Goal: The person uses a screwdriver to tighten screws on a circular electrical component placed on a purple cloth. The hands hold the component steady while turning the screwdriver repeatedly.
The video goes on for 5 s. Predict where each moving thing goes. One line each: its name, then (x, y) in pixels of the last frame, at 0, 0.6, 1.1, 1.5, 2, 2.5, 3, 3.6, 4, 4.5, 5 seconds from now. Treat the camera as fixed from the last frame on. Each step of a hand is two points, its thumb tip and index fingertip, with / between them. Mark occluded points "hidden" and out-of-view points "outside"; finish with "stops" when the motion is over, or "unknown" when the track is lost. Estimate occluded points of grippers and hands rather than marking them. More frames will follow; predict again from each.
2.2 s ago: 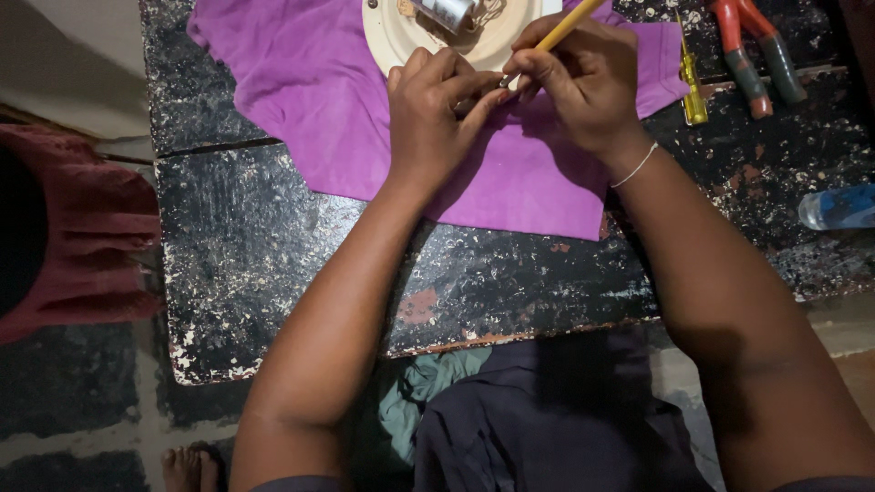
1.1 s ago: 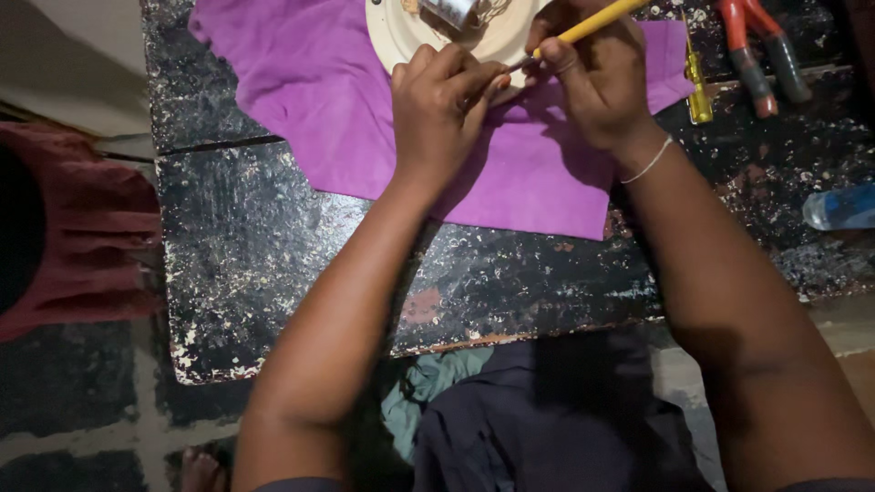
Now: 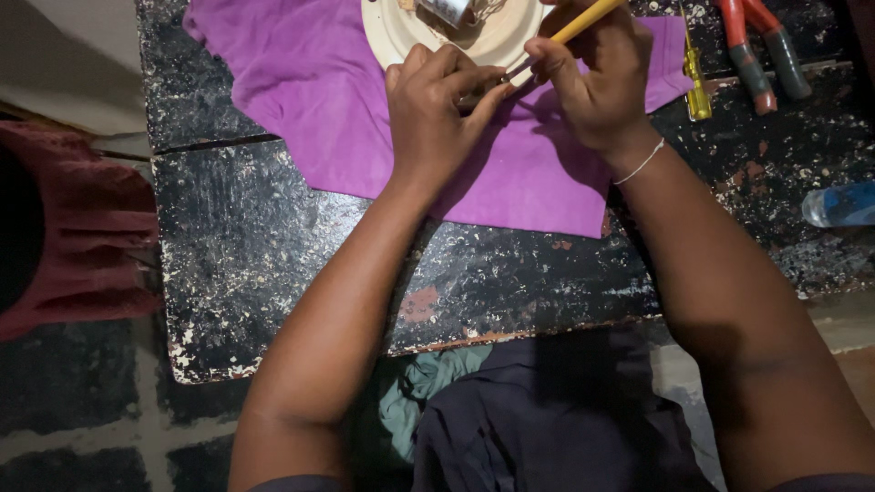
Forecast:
yellow-shaft screwdriver with green handle: (588, 19) (583, 24) (587, 19) (587, 23) (585, 23) (588, 22) outside outside outside outside (548, 8)
round cream fan motor housing with capacitor: (459, 15) (459, 15) (457, 16) (460, 16) (460, 16) (462, 15) outside outside outside outside (471, 17)
left hand: (506, 92)/(497, 75) (510, 91)/(497, 69) (506, 89)/(500, 70) (507, 91)/(493, 76) (506, 93)/(495, 75) (505, 94)/(497, 76) (501, 88)/(488, 70) (497, 91)/(495, 75) (498, 91)/(492, 77) (497, 89)/(489, 73) (491, 107)/(483, 84)
right hand: (531, 38)/(545, 10) (524, 52)/(526, 55) (548, 37)/(544, 36) (532, 48)/(535, 42) (535, 43)/(534, 40) (539, 42)/(538, 32) (507, 54)/(519, 46) (511, 58)/(508, 23) (507, 64)/(516, 55) (498, 48)/(519, 29) (501, 85)/(492, 61)

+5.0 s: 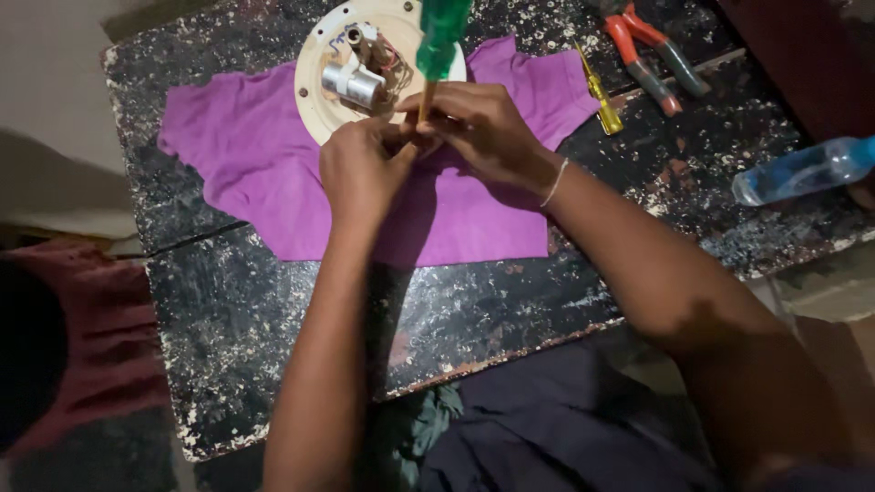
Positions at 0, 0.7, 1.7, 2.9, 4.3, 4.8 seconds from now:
yellow-shaft screwdriver with green handle: (435, 57) (433, 36) (451, 52) (449, 59) (433, 64) (446, 65)
round cream fan motor housing with capacitor: (380, 74) (368, 60) (370, 60) (369, 63) stops
left hand: (416, 146)/(405, 127) (429, 133)/(414, 125) (427, 134)/(417, 119) (425, 137)/(415, 118) (432, 129)/(417, 115) (430, 136)/(419, 110)
right hand: (412, 129)/(399, 109) (411, 96)/(424, 92) (426, 88)/(422, 77) (420, 94)/(428, 78) (410, 108)/(430, 83) (424, 105)/(426, 78)

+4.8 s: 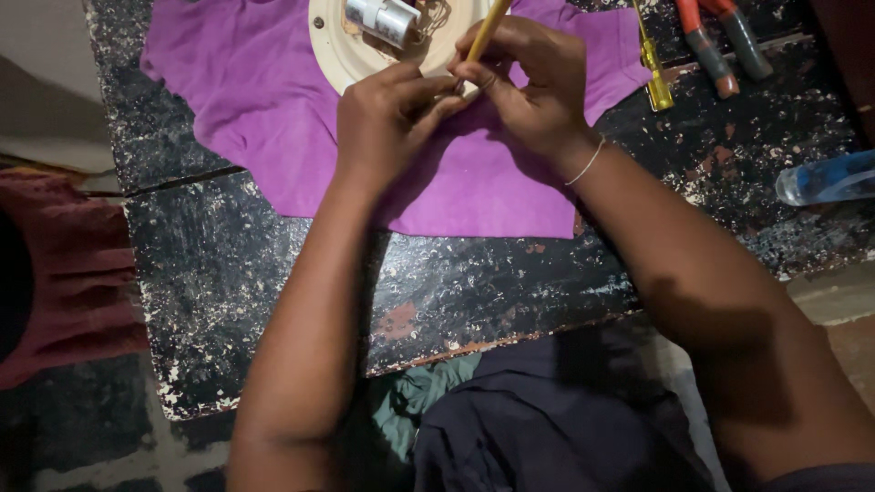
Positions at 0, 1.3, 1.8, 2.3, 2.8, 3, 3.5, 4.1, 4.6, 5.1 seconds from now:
yellow-shaft screwdriver with green handle: (489, 25) (502, 17) (515, 20) (488, 20) (478, 24) (484, 26) (493, 20) (501, 23) (491, 28) (494, 27)
left hand: (460, 106)/(451, 76) (467, 110)/(452, 84) (457, 101)/(453, 83) (453, 97)/(446, 82) (464, 107)/(449, 81) (463, 108)/(448, 84) (470, 110)/(451, 81) (369, 62)/(377, 52) (416, 66)/(406, 47) (394, 51)/(395, 21)
right hand: (459, 69)/(465, 38) (473, 51)/(496, 26) (481, 54)/(469, 16) (474, 54)/(460, 21) (455, 65)/(467, 54) (455, 65)/(475, 61) (470, 50)/(494, 32) (463, 62)/(481, 39) (468, 63)/(474, 21) (474, 51)/(493, 11)

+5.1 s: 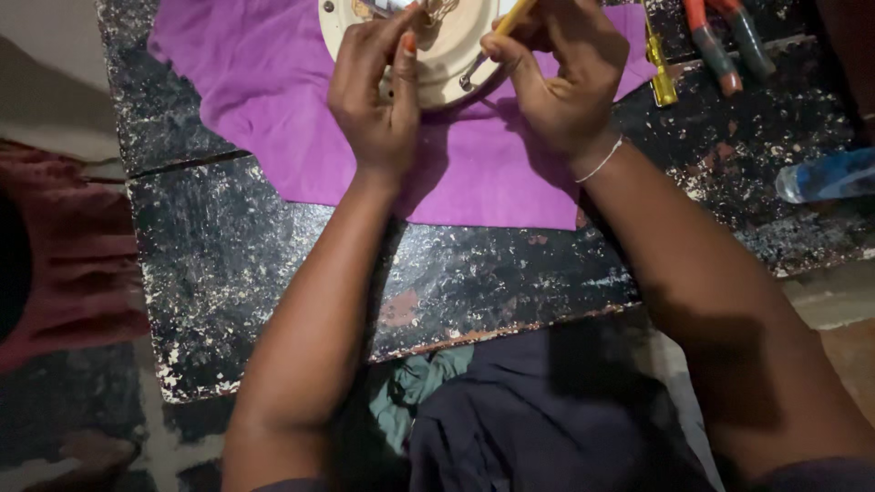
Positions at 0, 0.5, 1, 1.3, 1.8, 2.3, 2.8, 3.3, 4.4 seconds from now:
yellow-shaft screwdriver with green handle: (513, 16) (529, 14) (539, 13) (536, 13) (541, 12) (521, 15) (506, 3) (473, 4) (511, 15)
left hand: (409, 38)/(411, 7) (446, 56)/(439, 34) (474, 84)/(469, 64) (479, 85)/(466, 69) (478, 85)/(465, 72) (446, 52)/(447, 28) (500, 17)/outside (478, 10)/outside (478, 13)/outside
right hand: (491, 40)/(512, 0) (511, 16)/(535, 17) (526, 8)/(552, 6) (514, 16)/(544, 10) (510, 26)/outside (500, 26)/(516, 13) (504, 69)/(478, 36) (478, 66)/(499, 40) (485, 49)/(484, 23)

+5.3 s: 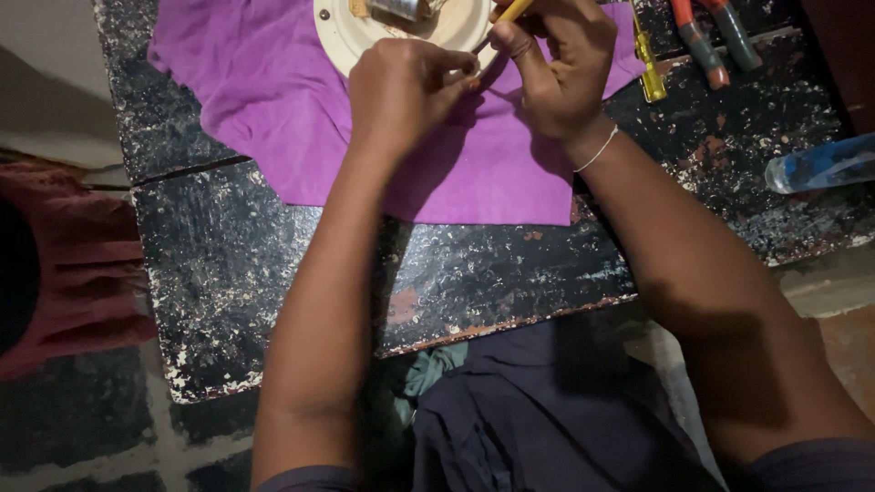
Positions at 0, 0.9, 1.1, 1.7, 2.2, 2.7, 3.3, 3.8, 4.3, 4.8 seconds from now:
yellow-shaft screwdriver with green handle: (514, 11) (507, 14) (508, 14) (517, 22) (516, 21) (511, 19) (497, 18) (497, 18) (506, 8) (500, 14)
left hand: (470, 81)/(466, 57) (463, 80)/(461, 59) (464, 79)/(462, 57) (466, 78)/(462, 56) (468, 77)/(461, 60) (463, 78)/(467, 52) (469, 67)/(466, 44) (460, 64)/(466, 42) (466, 79)/(462, 55) (465, 81)/(459, 58)
right hand: (499, 20)/(500, 9) (489, 28)/(491, 17) (489, 27)/(492, 12) (489, 35)/(494, 26) (487, 41)/(491, 32) (490, 35)/(493, 26) (491, 40)/(487, 13) (487, 37)/(480, 30) (505, 9)/(500, 14) (498, 26)/(493, 14)

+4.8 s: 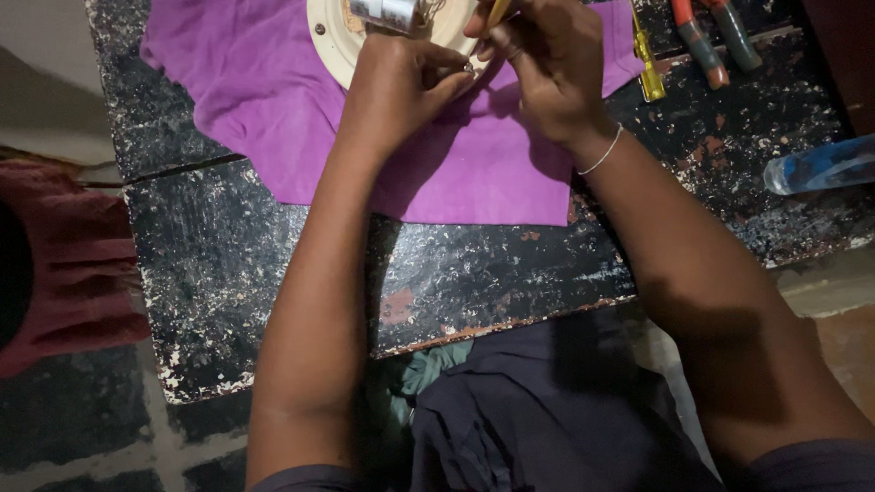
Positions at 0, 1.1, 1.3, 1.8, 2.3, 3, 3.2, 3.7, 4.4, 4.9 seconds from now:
right hand: (496, 23)/(492, 10) (486, 37)/(482, 4) (487, 35)/(481, 3) (493, 33)/(483, 1) (496, 16)/(487, 12) (485, 25)/(481, 5) (488, 32)/(481, 4) (483, 39)/(479, 7) (486, 30)/(483, 16) (510, 16)/(506, 1)

